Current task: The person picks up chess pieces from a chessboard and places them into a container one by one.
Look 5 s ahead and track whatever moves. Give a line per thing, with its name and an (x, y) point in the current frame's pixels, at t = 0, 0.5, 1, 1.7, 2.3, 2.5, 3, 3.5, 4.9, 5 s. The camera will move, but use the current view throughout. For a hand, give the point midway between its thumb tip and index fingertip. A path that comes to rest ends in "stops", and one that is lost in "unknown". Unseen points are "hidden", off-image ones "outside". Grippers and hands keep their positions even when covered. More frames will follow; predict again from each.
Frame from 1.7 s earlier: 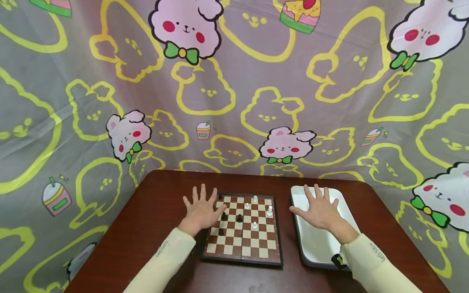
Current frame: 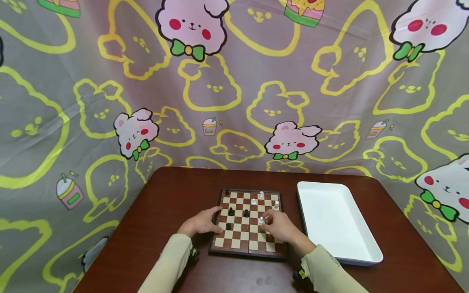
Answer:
white chess piece: (262, 221) (261, 220) (262, 219) (274, 202) (299, 191) (306, 191) (312, 196) (310, 203) stops
right hand: (261, 223) (258, 221) (259, 222) (272, 205) (298, 193) (305, 193) (311, 199) (312, 199) (277, 206) (276, 206)

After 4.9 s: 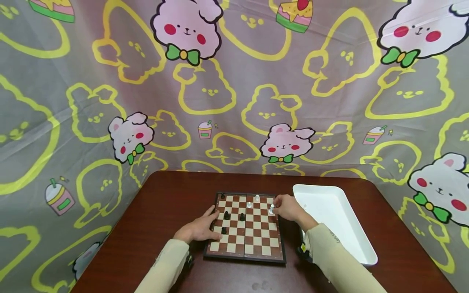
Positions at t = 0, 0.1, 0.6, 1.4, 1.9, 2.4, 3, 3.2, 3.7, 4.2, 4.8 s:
tall white chess piece: (271, 210) (271, 210) (272, 208) (279, 201) (298, 198) (318, 195) (340, 211) stops
right hand: (273, 209) (272, 210) (270, 213) (277, 204) (295, 203) (314, 202) (322, 203) (319, 202) (292, 198) (265, 199) (258, 200)

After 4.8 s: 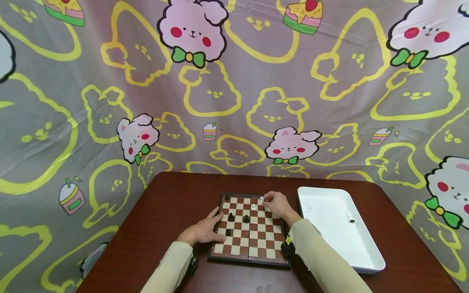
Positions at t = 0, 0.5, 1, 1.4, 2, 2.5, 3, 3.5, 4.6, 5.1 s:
white chess piece: (261, 200) (261, 200) (264, 201) (275, 198) (311, 197) (324, 202) (318, 217) stops
right hand: (262, 202) (261, 202) (263, 203) (274, 199) (309, 198) (322, 204) (321, 203) (306, 204) (264, 208) (253, 208)

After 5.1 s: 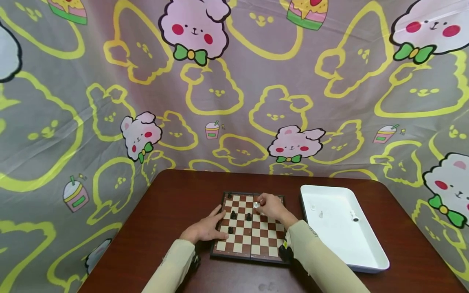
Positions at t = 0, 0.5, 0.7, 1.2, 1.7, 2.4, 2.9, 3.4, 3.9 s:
white chess piece: (256, 205) (256, 205) (257, 206) (273, 203) (311, 193) (356, 219) stops
right hand: (256, 206) (254, 208) (256, 209) (270, 205) (306, 197) (330, 200) (313, 198) (273, 209) (253, 216)

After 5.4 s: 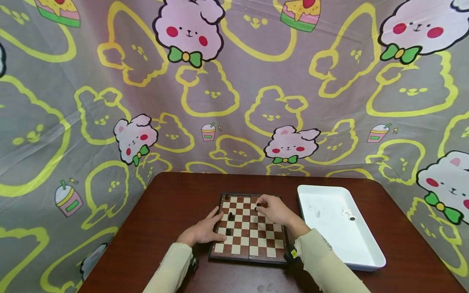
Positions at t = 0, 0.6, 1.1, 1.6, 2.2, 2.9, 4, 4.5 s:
black chess piece: (257, 208) (293, 197) (319, 201) (310, 197) stops
right hand: (256, 207) (292, 196) (319, 200) (324, 202) (286, 211) (242, 226) (228, 232) (230, 230)

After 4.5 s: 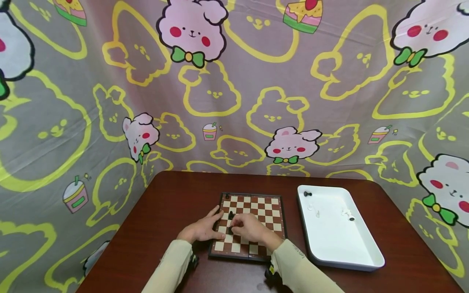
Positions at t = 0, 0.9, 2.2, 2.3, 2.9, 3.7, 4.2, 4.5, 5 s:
black chess piece: (231, 230) (286, 206) (320, 209) stops
right hand: (230, 229) (286, 206) (330, 200) (328, 200) (288, 202) (238, 216) (230, 216) stops

